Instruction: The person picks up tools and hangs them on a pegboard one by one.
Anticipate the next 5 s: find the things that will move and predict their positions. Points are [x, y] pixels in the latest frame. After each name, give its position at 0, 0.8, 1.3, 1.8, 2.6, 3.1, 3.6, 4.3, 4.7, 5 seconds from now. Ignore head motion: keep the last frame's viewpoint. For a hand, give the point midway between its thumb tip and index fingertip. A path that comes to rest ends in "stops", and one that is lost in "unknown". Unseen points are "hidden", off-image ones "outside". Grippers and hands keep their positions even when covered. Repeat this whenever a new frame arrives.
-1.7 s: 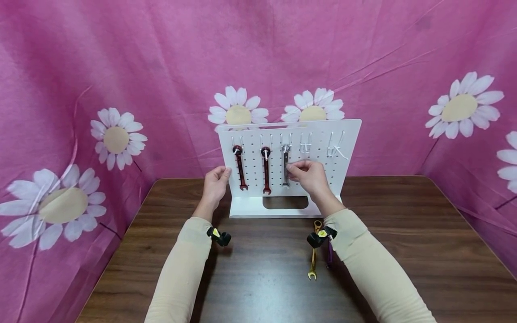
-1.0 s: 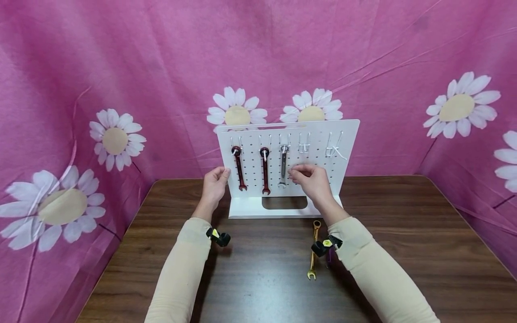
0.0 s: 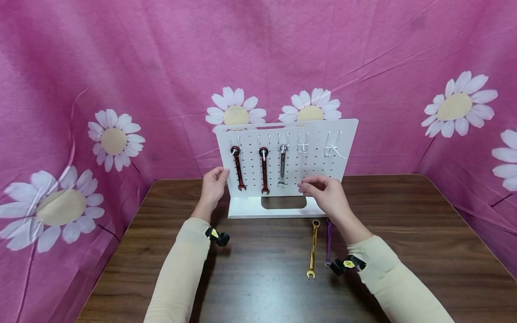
right hand: [308, 184] [319, 199] [326, 210] [331, 220] [337, 237] [335, 243] [336, 247] [341, 249] [339, 243] [336, 235]

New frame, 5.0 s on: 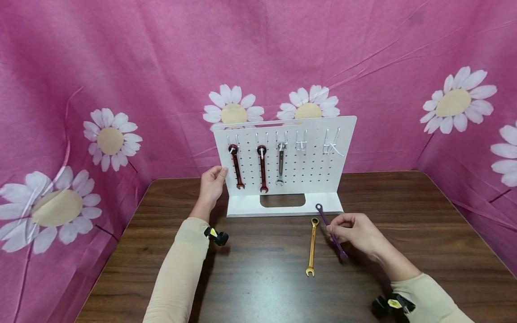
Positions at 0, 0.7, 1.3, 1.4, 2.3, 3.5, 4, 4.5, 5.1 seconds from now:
purple wrench: [332, 233] [321, 205] [312, 189] [311, 187] [305, 173] [300, 160] stops
right hand: [335, 233] [325, 205] [316, 190] [315, 186] [309, 171] [308, 164] [315, 181] [322, 202] [322, 227]

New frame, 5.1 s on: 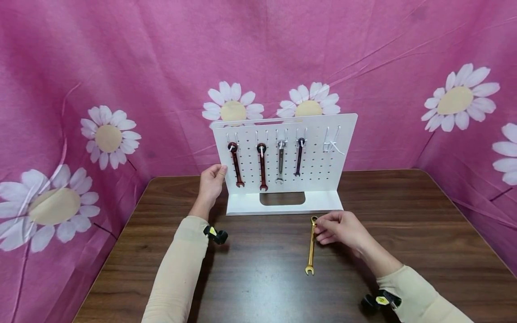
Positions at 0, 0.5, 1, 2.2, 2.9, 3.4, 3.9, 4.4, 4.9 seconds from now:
gold wrench: [312, 245] [312, 245] [317, 244] [332, 240] [337, 224] [341, 210] [345, 199] [346, 188] [343, 184]
right hand: [322, 226] [318, 240] [321, 241] [332, 236] [339, 217] [344, 203] [350, 191] [352, 180] [348, 176]

